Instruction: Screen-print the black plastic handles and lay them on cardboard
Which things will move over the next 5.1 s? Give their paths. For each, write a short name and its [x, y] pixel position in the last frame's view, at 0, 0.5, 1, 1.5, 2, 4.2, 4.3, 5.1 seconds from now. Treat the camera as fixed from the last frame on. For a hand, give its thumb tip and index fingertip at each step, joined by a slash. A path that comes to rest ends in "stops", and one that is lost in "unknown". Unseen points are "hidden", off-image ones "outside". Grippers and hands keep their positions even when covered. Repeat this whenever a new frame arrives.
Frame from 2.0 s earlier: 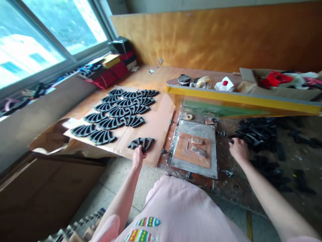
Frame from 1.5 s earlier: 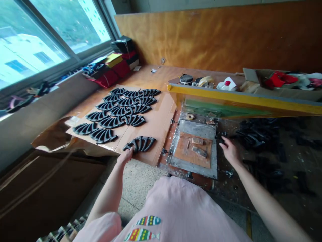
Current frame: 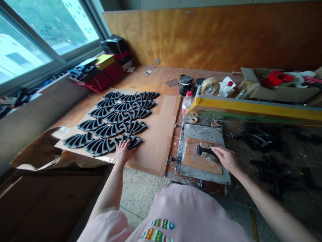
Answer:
screen-printing frame with green mesh and yellow edge: [249, 116] [249, 116] [208, 153] [203, 150] [205, 151] [241, 112] stops
small ink-covered squeegee: hidden hidden [207, 130] [205, 154] [205, 145] hidden hidden hidden
black plastic handle: [205, 151] [205, 151] hidden hidden hidden [161, 141] stops
black plastic handle: hidden hidden hidden hidden hidden [275, 163] [280, 159] [208, 151]
left hand: [134, 148]/[129, 141] [165, 115]/[165, 111] [183, 149]/[180, 144] [182, 152]/[179, 147] [183, 152]/[179, 146] [166, 144]/[160, 148] [165, 144]/[160, 148] [165, 142]/[164, 143]
right hand: [214, 150]/[209, 148] [201, 166]/[197, 161] [227, 132]/[227, 124] [210, 156]/[206, 157] [204, 151]/[201, 145] [271, 162]/[271, 158] [275, 158]/[278, 153] [192, 159]/[193, 145]

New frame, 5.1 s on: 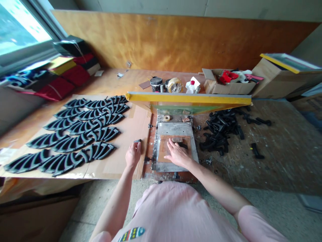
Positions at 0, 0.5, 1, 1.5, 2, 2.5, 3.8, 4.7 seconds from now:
screen-printing frame with green mesh and yellow edge: [184, 105] [183, 108] [175, 144] [175, 144] [176, 144] [183, 105] [183, 105] [181, 127]
small ink-covered squeegee: hidden hidden [174, 128] [177, 141] [175, 123] hidden hidden [177, 110]
black plastic handle: [180, 145] [177, 145] hidden hidden hidden [176, 145] [135, 150] hidden
black plastic handle: hidden hidden hidden hidden hidden hidden [206, 142] [177, 147]
left hand: [139, 143]/[140, 145] [136, 108]/[150, 115] [156, 147]/[153, 141] [155, 147]/[154, 144] [153, 143]/[153, 138] [151, 123]/[156, 125] [142, 130]/[142, 135] [141, 120]/[150, 123]
right hand: [166, 155]/[167, 142] [175, 158]/[171, 153] [177, 131]/[177, 121] [178, 147]/[177, 148] [180, 123]/[179, 113] [180, 145]/[182, 145] [201, 144]/[203, 143] [178, 155]/[175, 152]

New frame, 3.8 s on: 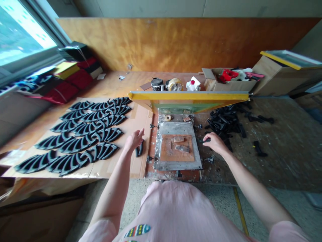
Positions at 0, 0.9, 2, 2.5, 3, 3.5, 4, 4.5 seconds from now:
screen-printing frame with green mesh and yellow edge: [184, 104] [182, 126] [177, 143] [180, 132] [184, 104] [184, 104] [184, 104] [182, 126]
small ink-covered squeegee: hidden [177, 109] [177, 148] [178, 110] stops
black plastic handle: [207, 140] [178, 144] hidden hidden [173, 140] [126, 152] [130, 150] [130, 150]
black plastic handle: hidden hidden hidden hidden hidden [218, 137] [177, 144] [178, 144]
left hand: [144, 129]/[144, 135] [143, 119]/[152, 122] [158, 145]/[156, 142] [141, 124]/[152, 126] [169, 144]/[175, 149] [130, 150]/[131, 157] unknown
right hand: [202, 143]/[204, 142] [180, 154]/[177, 151] [179, 150]/[175, 150] [199, 117]/[198, 119] [175, 146]/[176, 146] [220, 138]/[217, 140] [179, 145]/[174, 142] [180, 148]/[181, 147]

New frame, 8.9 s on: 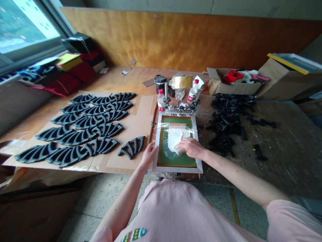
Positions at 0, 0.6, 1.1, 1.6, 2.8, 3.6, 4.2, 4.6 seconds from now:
screen-printing frame with green mesh and yellow edge: [178, 142] [178, 142] [189, 103] stops
small ink-covered squeegee: [180, 147] [176, 130] hidden hidden hidden [183, 100] stops
black plastic handle: [142, 142] [142, 142] [142, 142] [142, 142] [142, 142] [144, 105] [151, 97] [150, 97]
black plastic handle: [136, 144] [136, 144] [136, 144] [136, 144] [137, 144] [137, 104] [147, 96] [147, 97]
black plastic handle: [131, 147] [131, 147] [131, 147] [131, 147] [131, 146] [133, 104] [142, 97] [143, 98]
black plastic handle: [125, 151] [125, 151] [125, 151] [125, 151] [125, 151] [126, 104] [138, 97] [139, 98]
black plastic handle: hidden hidden [179, 143] [158, 151] [119, 158] [121, 107] [134, 97] [135, 99]
left hand: [158, 147]/[156, 143] [158, 146]/[156, 141] [146, 103]/[153, 103] [160, 150]/[163, 154] [142, 146]/[135, 146] [143, 111]/[139, 109] [150, 102]/[147, 99] [154, 107]/[154, 106]
right hand: [184, 147]/[180, 150] [177, 136]/[174, 127] [185, 139]/[190, 139] [173, 155]/[173, 154] [177, 144]/[173, 141] [184, 140]/[181, 140] unknown

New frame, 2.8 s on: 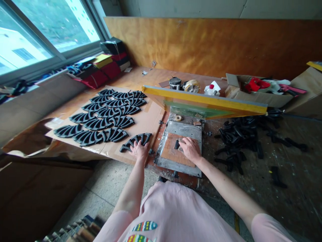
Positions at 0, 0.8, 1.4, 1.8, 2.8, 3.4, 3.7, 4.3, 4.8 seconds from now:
screen-printing frame with green mesh and yellow edge: [199, 108] [199, 108] [199, 108] [199, 108] [181, 144] [181, 144] [181, 144] [194, 107] [192, 106]
small ink-covered squeegee: hidden [191, 103] [191, 103] [191, 103] [183, 128] [180, 142] [179, 145] hidden hidden
black plastic handle: [148, 138] [156, 104] [164, 98] stops
black plastic handle: [142, 138] [150, 102] [160, 96] stops
black plastic handle: [137, 140] [145, 102] [156, 96] stops
black plastic handle: [132, 143] [140, 101] [152, 95] stops
black plastic handle: [126, 148] [135, 103] [148, 96] stops
black plastic handle: [181, 145] [179, 143] hidden hidden hidden hidden hidden [181, 144] [165, 142]
left hand: [147, 141]/[141, 141] [153, 109]/[150, 106] [162, 102]/[160, 99] [165, 107]/[165, 106] [163, 140]/[161, 136] [163, 141]/[163, 138] [163, 140]/[163, 138] [156, 107]/[162, 110] unknown
right hand: [180, 146]/[177, 142] [187, 143]/[185, 143] unknown

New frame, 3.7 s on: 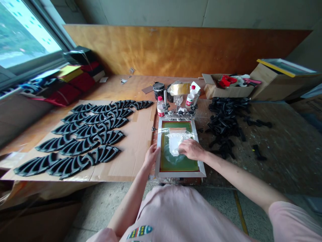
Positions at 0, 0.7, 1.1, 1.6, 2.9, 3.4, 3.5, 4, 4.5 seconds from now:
screen-printing frame with green mesh and yellow edge: [180, 147] [186, 110] [184, 110] [184, 110] [179, 146] [179, 146] [180, 145] [188, 109] [188, 109]
small ink-covered squeegee: [179, 149] hidden hidden hidden [182, 147] [179, 130] [180, 124] hidden hidden
black plastic handle: hidden [180, 147] [164, 149] [145, 151] [146, 145] stops
black plastic handle: hidden hidden hidden [192, 144] hidden hidden hidden [179, 146] [139, 145]
left hand: [161, 147]/[160, 144] [150, 116]/[156, 118] unknown
right hand: [179, 150]/[177, 148] [184, 147]/[187, 147] [205, 149]/[200, 148] [193, 144]/[191, 138] [183, 151]/[182, 153] [179, 135]/[176, 125] [185, 124]/[185, 114] [182, 148]/[185, 148] [210, 142]/[205, 141]

